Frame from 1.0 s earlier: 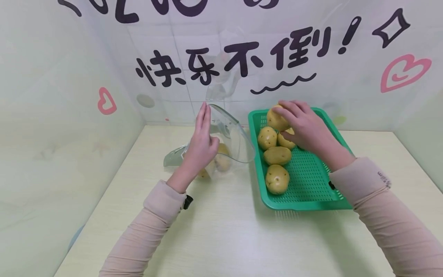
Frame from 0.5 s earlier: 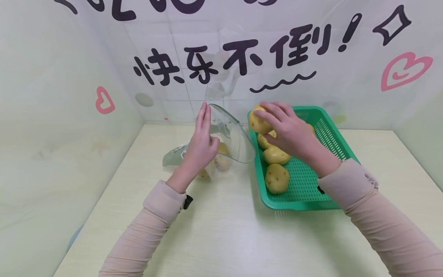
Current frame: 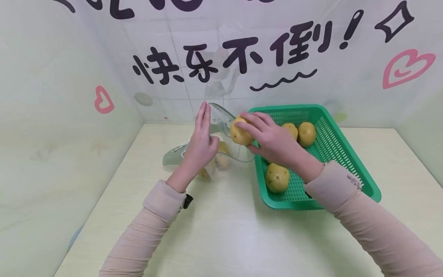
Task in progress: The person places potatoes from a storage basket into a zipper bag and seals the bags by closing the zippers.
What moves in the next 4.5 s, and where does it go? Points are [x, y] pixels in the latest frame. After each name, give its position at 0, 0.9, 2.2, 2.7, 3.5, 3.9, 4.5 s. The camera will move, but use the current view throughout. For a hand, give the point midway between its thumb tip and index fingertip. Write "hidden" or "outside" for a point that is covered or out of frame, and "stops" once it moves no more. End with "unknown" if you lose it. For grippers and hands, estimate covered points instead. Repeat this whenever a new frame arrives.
round yellow potato: [242, 131] [227, 165] stops
right hand: [236, 136] [224, 139] [271, 159] [277, 166] [277, 174] [275, 178] [270, 181]

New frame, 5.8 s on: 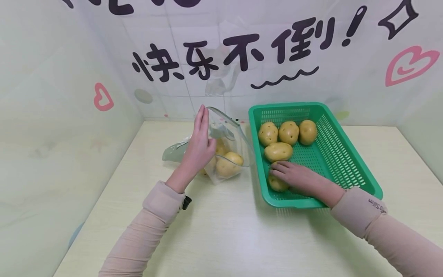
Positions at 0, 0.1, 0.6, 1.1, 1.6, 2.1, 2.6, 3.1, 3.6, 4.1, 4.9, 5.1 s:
large speckled yellow potato: [280, 176] [280, 176] [283, 170] [288, 165] [289, 155] [276, 141] [266, 137] [262, 135] [251, 136] [241, 142] [230, 154] [234, 153]
right hand: [273, 178] [273, 178] [279, 174] [283, 170] [284, 161] [272, 148] [260, 144] [256, 141] [246, 140] [234, 146] [229, 146] [233, 144]

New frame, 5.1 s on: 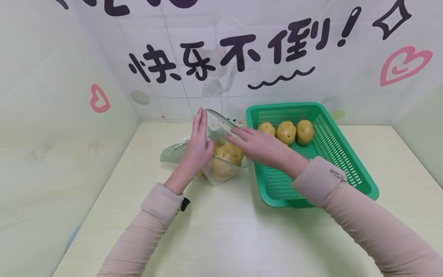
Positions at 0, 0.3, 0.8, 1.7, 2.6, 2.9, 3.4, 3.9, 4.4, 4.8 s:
oblong yellow potato: [275, 154] [275, 154] [275, 154] [275, 154] [274, 152] [274, 152] [274, 152] [273, 152] [276, 141] [273, 127]
right hand: [231, 144] [236, 141] [247, 138] [258, 146] [263, 146] [263, 149] [265, 153] [265, 153] [269, 142] [267, 129]

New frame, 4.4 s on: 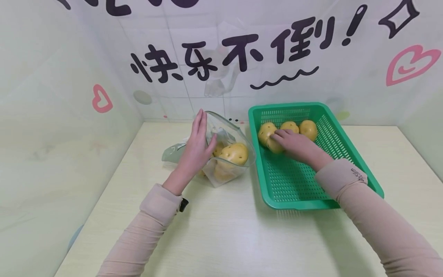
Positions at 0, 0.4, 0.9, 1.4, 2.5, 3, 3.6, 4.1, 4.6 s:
oblong yellow potato: [278, 142] [276, 128] [263, 119] [248, 125] [233, 137] [228, 140] [216, 148] [216, 148] [211, 142]
left hand: [204, 123] [204, 123] [204, 124] [203, 124] [202, 124] [199, 122] [197, 123] [195, 123] [190, 116]
right hand: [271, 143] [269, 130] [258, 122] [243, 129] [229, 142] [223, 143] [228, 146] [240, 168] [242, 158]

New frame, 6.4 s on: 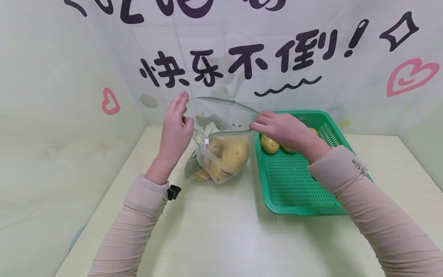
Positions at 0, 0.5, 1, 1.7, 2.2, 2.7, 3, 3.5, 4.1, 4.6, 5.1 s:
large speckled yellow potato: [235, 155] [235, 159] [237, 161] [239, 166] stops
left hand: [181, 105] [191, 114] [193, 115] [192, 116] stops
right hand: [254, 125] [251, 129] [251, 134] [249, 138] [258, 130] [282, 119] [290, 120] [295, 124] [299, 130] [299, 134] [298, 139]

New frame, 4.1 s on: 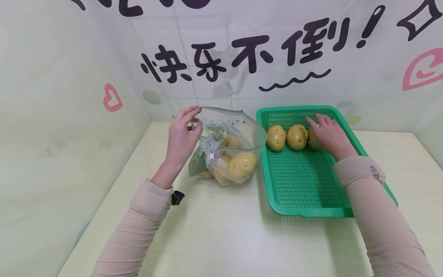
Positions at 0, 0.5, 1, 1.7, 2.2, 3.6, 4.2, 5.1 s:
smooth oval yellow potato: [317, 138] [317, 138] [316, 138] [317, 138] [318, 139] [328, 120] [315, 103] [276, 91]
right hand: [306, 127] [306, 131] [305, 136] [305, 140] [305, 140] [317, 121] [305, 107] [267, 98]

